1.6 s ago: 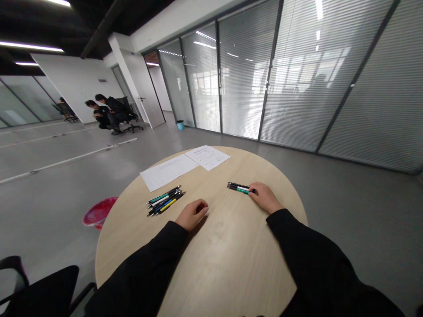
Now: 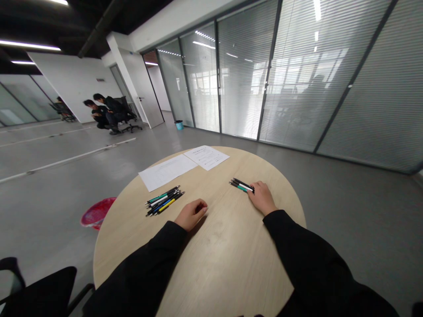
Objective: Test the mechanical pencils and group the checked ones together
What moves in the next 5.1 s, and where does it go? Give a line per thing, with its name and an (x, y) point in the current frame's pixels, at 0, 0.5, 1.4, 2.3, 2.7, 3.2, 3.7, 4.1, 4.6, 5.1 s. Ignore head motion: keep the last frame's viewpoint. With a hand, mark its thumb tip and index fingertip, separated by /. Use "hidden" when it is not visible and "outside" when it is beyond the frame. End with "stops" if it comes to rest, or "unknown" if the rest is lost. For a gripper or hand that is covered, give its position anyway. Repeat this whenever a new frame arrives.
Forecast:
black mechanical pencil: hidden hidden hidden hidden (170, 196) (200, 205) (208, 200) (211, 197) stops
left hand: (208, 209)/(207, 209) (207, 209)/(207, 210) (200, 205)/(200, 205) (172, 196)/(173, 197) (174, 193)/(175, 194) (200, 195)/(200, 195) (200, 197)/(199, 197) (201, 200)/(198, 202) (199, 200)/(198, 200) (199, 200)/(197, 199)
right hand: (249, 190)/(250, 188) (249, 189)/(250, 188) (250, 188)/(251, 186) (244, 191)/(242, 187) (238, 194)/(235, 191) (209, 212)/(207, 202) (214, 204)/(211, 203) (224, 197)/(221, 195) (227, 195)/(224, 193) (228, 195)/(226, 193)

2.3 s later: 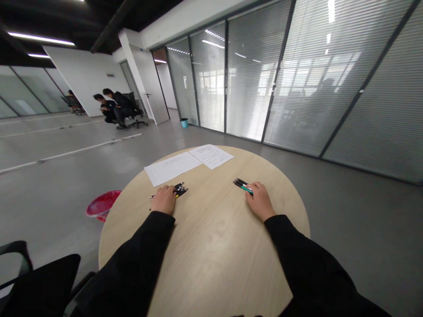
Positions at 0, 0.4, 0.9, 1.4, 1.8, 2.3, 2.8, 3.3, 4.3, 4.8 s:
black mechanical pencil: hidden (174, 191) (203, 202) (211, 198) (214, 195) stops
left hand: (175, 192)/(176, 193) (178, 189)/(178, 190) (204, 192)/(203, 193) (203, 194)/(202, 195) (204, 197)/(201, 199) stops
right hand: (247, 191)/(245, 188) (241, 194)/(238, 191) (212, 210)/(210, 200) (217, 202)/(214, 202) (227, 197)/(224, 194) (230, 195)/(227, 192) (231, 194)/(229, 193) stops

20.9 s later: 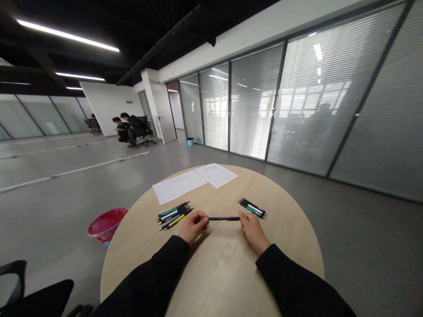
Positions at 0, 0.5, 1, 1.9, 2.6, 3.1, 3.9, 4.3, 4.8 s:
right hand: (239, 211)/(243, 226) (239, 212)/(237, 224) (233, 215)/(236, 225) (233, 217)/(236, 226) (235, 217)/(238, 226) (234, 220)/(236, 226) (236, 216)/(236, 217) stops

